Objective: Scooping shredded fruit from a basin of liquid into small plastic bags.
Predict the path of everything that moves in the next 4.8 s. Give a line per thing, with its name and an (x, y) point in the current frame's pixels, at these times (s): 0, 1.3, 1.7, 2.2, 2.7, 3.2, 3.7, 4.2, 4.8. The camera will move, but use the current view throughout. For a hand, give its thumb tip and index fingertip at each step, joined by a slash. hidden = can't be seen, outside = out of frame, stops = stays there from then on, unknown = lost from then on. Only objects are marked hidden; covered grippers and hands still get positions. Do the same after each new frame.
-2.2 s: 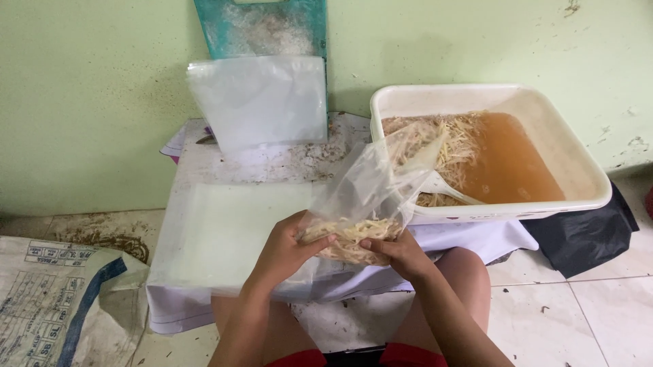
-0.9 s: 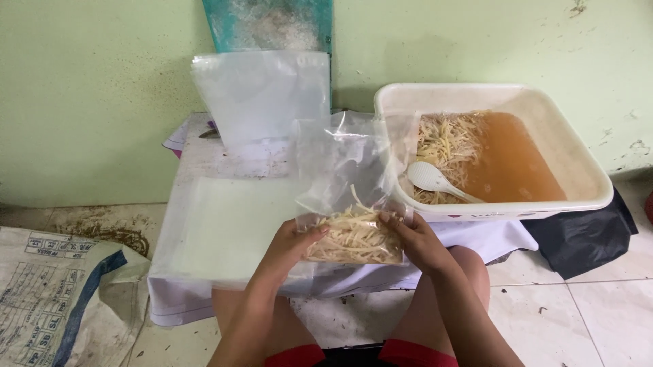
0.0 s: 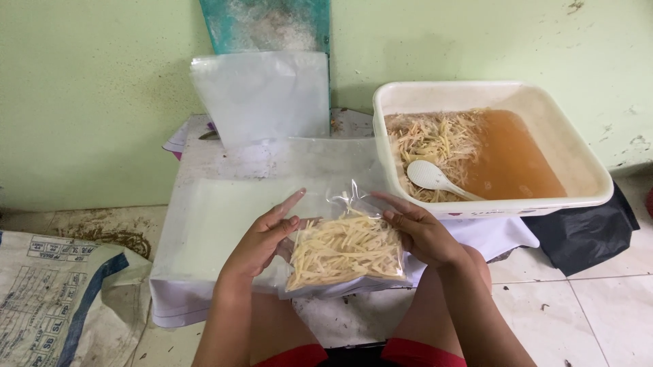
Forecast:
clear plastic bag filled with shredded fruit: (345, 236) (351, 249) (356, 201) (313, 193) (306, 190) (281, 153) (276, 135) (271, 128) (270, 130)
empty clear plastic bag: hidden hidden hidden hidden hidden hidden hidden (283, 225) (260, 208)
left hand: (293, 218)/(297, 196) (290, 227)/(297, 223) (360, 243)/(343, 193) (293, 212)/(294, 199) (258, 196)/(269, 190) (251, 163)/(246, 157) (246, 144)/(234, 138) (239, 135)/(221, 130) (205, 204)/(194, 200)
right hand: (386, 214)/(373, 190) (404, 215)/(398, 221) (396, 194)/(373, 186) (372, 178)/(367, 170) (327, 191)/(345, 201) (310, 161)/(320, 160) (309, 135)/(320, 125) (290, 157)/(295, 150) (281, 167)/(277, 162)

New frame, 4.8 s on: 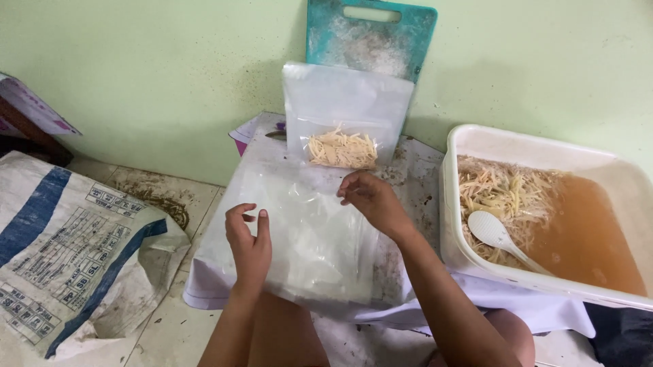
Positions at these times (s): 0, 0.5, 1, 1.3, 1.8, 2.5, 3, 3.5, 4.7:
empty clear plastic bag: (314, 229) (357, 216) (444, 189) (459, 196) (440, 191) (422, 206) (409, 220) (406, 230) (387, 220)
left hand: (262, 211)/(254, 205) (292, 192)/(296, 188) (364, 177)/(365, 182) (387, 175)/(386, 187) (389, 175)/(380, 198) (369, 198)/(363, 218) (359, 220)/(355, 236) (365, 229)/(368, 245) (334, 230)/(344, 243)
right hand: (345, 193)/(341, 187) (431, 157)/(435, 148) (519, 188)/(532, 181) (532, 203)/(538, 204) (513, 205)/(522, 211) (485, 217)/(491, 219) (490, 228)/(494, 229) (469, 233)/(477, 222) (473, 219)/(462, 220)

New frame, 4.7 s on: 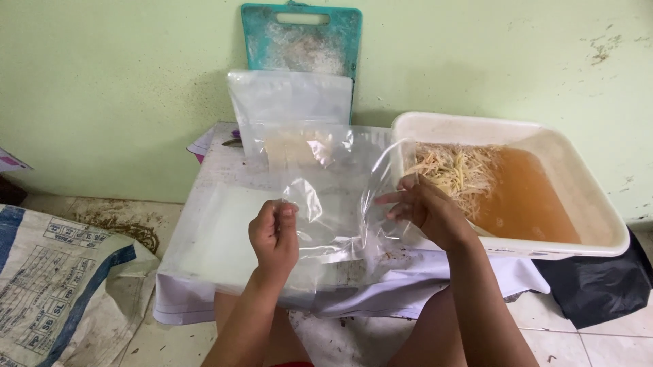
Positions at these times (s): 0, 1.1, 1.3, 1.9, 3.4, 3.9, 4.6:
empty clear plastic bag: (335, 194) (375, 203) (373, 207) (370, 217) (367, 227) (363, 223) (374, 189)
left hand: (286, 206)/(297, 218) (385, 247)/(376, 186) (383, 236)/(373, 190) (377, 240)/(367, 203) (366, 237)/(355, 195) (356, 224)/(344, 183) (365, 199)/(351, 168)
right hand: (411, 184)/(404, 187) (396, 230)/(384, 221) (406, 229)/(378, 232) (379, 244)/(374, 232) (401, 207)/(383, 227) (496, 199)/(486, 198) (459, 240)/(467, 229)

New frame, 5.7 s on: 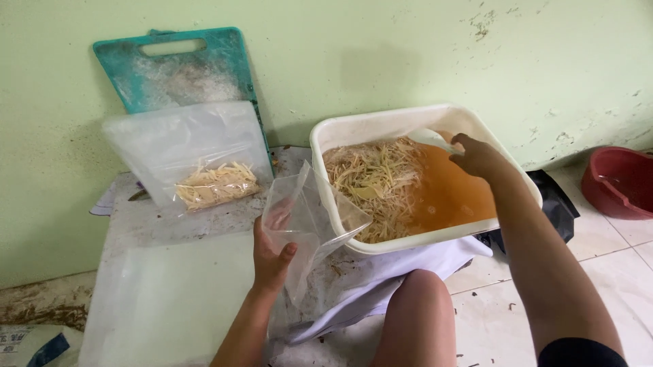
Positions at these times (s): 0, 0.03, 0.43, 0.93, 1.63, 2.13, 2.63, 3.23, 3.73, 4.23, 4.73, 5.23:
white plastic spoon: (434, 141) (431, 140) (441, 163) (466, 173) (450, 191) (425, 201) (406, 170) (434, 158) (463, 198) (428, 191) (399, 163) (391, 163)
spoonful of shredded fruit: hidden hidden hidden hidden hidden hidden hidden hidden hidden (410, 192) (378, 158) (368, 160)
left hand: (297, 244)/(278, 207) (296, 245)/(279, 208) (295, 251)/(283, 212) (296, 254)/(282, 213) (304, 256)/(284, 212) (306, 252)/(283, 208) (297, 249)/(273, 204) (298, 251)/(272, 205) (298, 258)/(279, 207) (297, 257)/(278, 209) (300, 255)/(271, 208) (293, 251)/(265, 206)
right hand: (452, 157)/(454, 145) (448, 156)/(448, 142) (463, 176)/(455, 165) (502, 180)/(495, 174) (472, 187)/(468, 190) (460, 195)/(452, 196) (435, 181)/(431, 173) (462, 171)/(458, 159) (480, 197)/(483, 195) (466, 197)/(457, 188) (420, 175)/(421, 163) (408, 177)/(410, 166)

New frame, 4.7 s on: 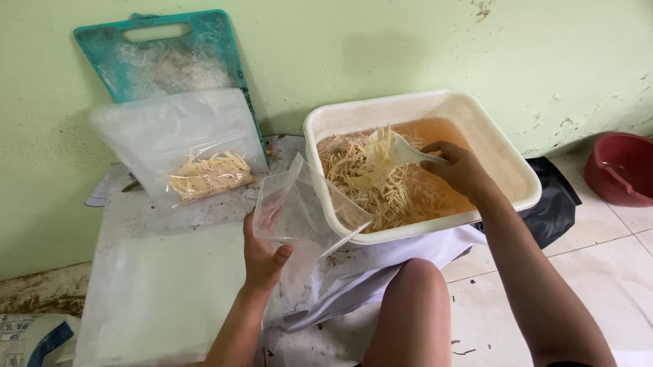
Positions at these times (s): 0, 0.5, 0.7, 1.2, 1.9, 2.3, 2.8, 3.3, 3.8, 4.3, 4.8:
empty clear plastic bag: (303, 217) (297, 213) (286, 212) (282, 211) (297, 211) (304, 214) (344, 197) (348, 197) (351, 200) stops
white plastic spoon: (400, 153) (392, 153) (388, 159) (382, 168) (396, 132) (341, 128) (399, 132) (407, 169) (398, 168) (409, 161) (407, 161)
spoonful of shredded fruit: (380, 148) (369, 150) (364, 157) (362, 168) (372, 125) (308, 126) (384, 115) (387, 167) hidden hidden hidden
left hand: (297, 248)/(269, 199) (290, 243)/(262, 198) (278, 238)/(255, 197) (274, 237)/(254, 199) (287, 238)/(269, 199) (287, 228)/(272, 201) (339, 234)/(323, 210) (340, 183)/(337, 172) (351, 163)/(347, 163) (396, 130)/(407, 116) (354, 181)/(350, 178)
right hand: (423, 165)/(424, 152) (410, 167)/(412, 156) (408, 171)/(408, 160) (404, 177)/(403, 166) (418, 150)/(419, 137) (374, 157)/(377, 129) (413, 164)/(415, 149) (436, 181)/(430, 169) (429, 182)/(426, 168) (437, 180)/(433, 164) (433, 179)/(431, 162)

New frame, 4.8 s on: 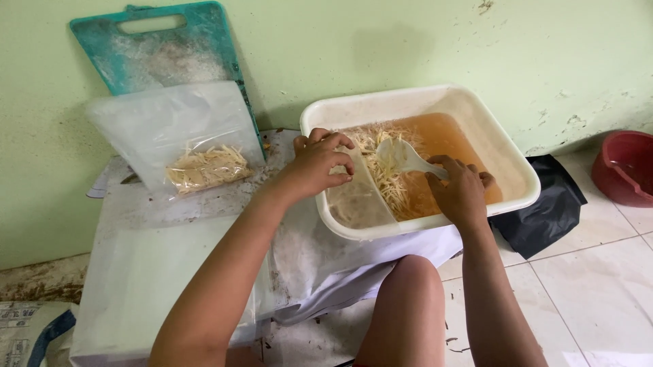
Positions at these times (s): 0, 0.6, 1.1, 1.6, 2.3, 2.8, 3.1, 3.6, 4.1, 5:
empty clear plastic bag: (350, 201) (351, 207) (348, 198) (347, 208) (347, 201) (347, 201) (347, 201) (347, 201) (347, 201) (318, 202)
white plastic spoon: (405, 159) (408, 157) (407, 156) (408, 154) (410, 155) (409, 155) (384, 178) (392, 200) (377, 203) (377, 203)
left hand: (350, 179)/(346, 176) (377, 179)/(373, 177) (331, 190)/(326, 179) (328, 206)/(322, 203) (369, 125)/(365, 124) (370, 129)/(366, 111) (331, 186)/(324, 155) (262, 220)/(275, 201) (304, 237)/(302, 209) (250, 199)/(254, 167)
right hand: (431, 177)/(430, 161) (431, 176)/(430, 159) (432, 176)/(432, 158) (433, 175)/(431, 157) (435, 176)/(434, 156) (436, 178)/(434, 160) (415, 189)/(412, 176) (418, 218)/(421, 220) (376, 198)/(368, 183) (347, 189)/(360, 184)

